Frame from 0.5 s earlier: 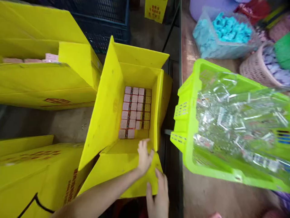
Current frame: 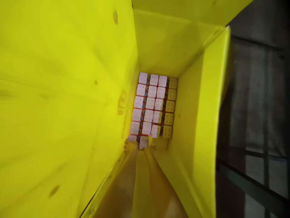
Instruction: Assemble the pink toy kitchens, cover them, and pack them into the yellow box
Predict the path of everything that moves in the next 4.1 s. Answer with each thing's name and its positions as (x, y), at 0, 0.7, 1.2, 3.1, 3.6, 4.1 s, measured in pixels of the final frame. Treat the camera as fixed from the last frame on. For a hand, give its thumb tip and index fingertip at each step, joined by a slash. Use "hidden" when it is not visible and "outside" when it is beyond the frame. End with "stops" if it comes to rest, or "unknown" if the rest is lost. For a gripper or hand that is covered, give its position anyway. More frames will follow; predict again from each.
pink toy kitchen with purple base: (144, 142) (151, 146) hidden hidden hidden hidden
right hand: (147, 145)/(152, 143) (147, 145)/(159, 142) unknown

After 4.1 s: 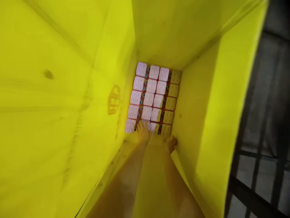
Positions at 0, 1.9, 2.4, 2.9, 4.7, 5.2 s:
pink toy kitchen with purple base: (130, 126) (130, 126) (130, 126) (130, 126) (129, 216) hidden
pink toy kitchen with purple base: (155, 128) (155, 128) (155, 128) (155, 128) outside hidden

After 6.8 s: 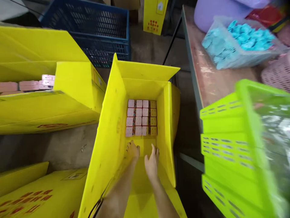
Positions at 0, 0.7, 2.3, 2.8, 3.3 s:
pink toy kitchen with purple base: (145, 131) (146, 130) outside outside hidden
pink toy kitchen with purple base: (154, 131) (154, 130) outside outside hidden
left hand: (138, 146)/(135, 142) (149, 131)/(147, 125) outside/(180, 214) outside (159, 168)/(158, 157)
right hand: (149, 155)/(152, 146) (151, 131)/(157, 127) outside outside outside

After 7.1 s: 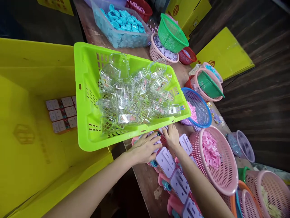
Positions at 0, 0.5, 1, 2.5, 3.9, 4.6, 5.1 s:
pink toy kitchen with purple base: (185, 145) (185, 145) (181, 146) (171, 134) (180, 150) stops
pink toy kitchen with purple base: (144, 144) (145, 139) (146, 137) (147, 130) stops
pink toy kitchen with purple base: (165, 131) (168, 133) (166, 124) stops
left hand: (157, 154)/(161, 147) (165, 144)/(167, 132) (169, 148)/(172, 138) (170, 139)/(180, 133) (187, 211)/(194, 194) outside outside
right hand: (163, 128)/(165, 124) (168, 125)/(165, 124) (182, 139)/(183, 135) unknown

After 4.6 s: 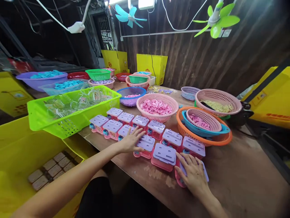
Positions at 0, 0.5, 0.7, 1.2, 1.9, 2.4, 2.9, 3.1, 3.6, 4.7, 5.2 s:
pink toy kitchen with purple base: (193, 171) (209, 185) (213, 191) (213, 192) (204, 185) stops
pink toy kitchen with purple base: (194, 148) (194, 148) (194, 148) (194, 148) (193, 150) (203, 157) (207, 161) stops
pink toy kitchen with purple base: (164, 157) (173, 170) (177, 173) (184, 170) (174, 171) stops
pink toy kitchen with purple base: (172, 140) (172, 140) (172, 140) (172, 140) (176, 141) (179, 150) stops
pink toy kitchen with purple base: (145, 146) (145, 146) (145, 146) (145, 146) (145, 146) (145, 146) (152, 153) (156, 157) (152, 155) stops
pink toy kitchen with purple base: (156, 130) (156, 130) (156, 130) (156, 130) (156, 130) (156, 130) (155, 129) (158, 134) (161, 137) stops
pink toy kitchen with purple base: (126, 133) (126, 133) (126, 133) (126, 133) (126, 133) (126, 133) (126, 133) (126, 133) (128, 138) (132, 143) (132, 143)
pink toy kitchen with purple base: (140, 124) (140, 124) (140, 124) (140, 124) (140, 124) (140, 124) (140, 124) (140, 124) (139, 124) (143, 130) (143, 130)
pink toy kitchen with purple base: (98, 124) (98, 124) (98, 124) (98, 124) (98, 124) (98, 124) (98, 124) (98, 124) (98, 124) (101, 126) (106, 129)
left hand: (145, 151)/(148, 133) (186, 180)/(176, 149) (178, 186)/(195, 172) (194, 189)/(188, 157) (184, 150)/(183, 137) (183, 162)/(183, 141) (154, 162)/(158, 142) (157, 169)/(160, 147) (128, 146)/(134, 134) (104, 121)/(105, 116) (110, 126)/(110, 120)
right hand: (178, 165)/(176, 153) (199, 175)/(200, 163) (204, 179)/(205, 167) (204, 175)/(204, 166) (187, 148)/(185, 140) (196, 157)/(195, 148) (154, 131)/(154, 123) (159, 139)/(157, 130) (136, 125)/(135, 118) (118, 118)/(118, 112) (120, 117)/(117, 115)

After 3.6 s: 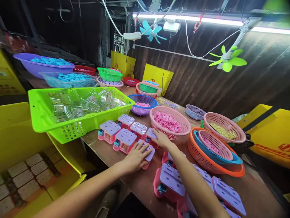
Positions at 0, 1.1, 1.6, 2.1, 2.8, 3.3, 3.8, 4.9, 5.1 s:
pink toy kitchen with purple base: (144, 153) (149, 160) stops
pink toy kitchen with purple base: (153, 137) (158, 145) stops
pink toy kitchen with purple base: (109, 131) (112, 132) (118, 137) (117, 137) (128, 131) stops
blue basket with nested pink basket: (217, 148) (217, 148) (217, 148) (217, 148) (241, 145) (274, 181) (272, 183) stops
small blue plastic part: hidden hidden hidden hidden hidden hidden hidden (238, 185) (243, 190)
left hand: (146, 164)/(153, 149) (119, 129)/(120, 122) (124, 135)/(124, 128) (127, 126)/(126, 120) (207, 147)/(209, 141) unknown
right hand: (153, 139)/(152, 130) (134, 128)/(133, 120) (135, 127)/(132, 123) (170, 124)/(166, 118) (256, 159)/(250, 153) (268, 187)/(262, 184) (224, 158)/(220, 156) (239, 182)/(234, 180) (238, 186)/(237, 184)

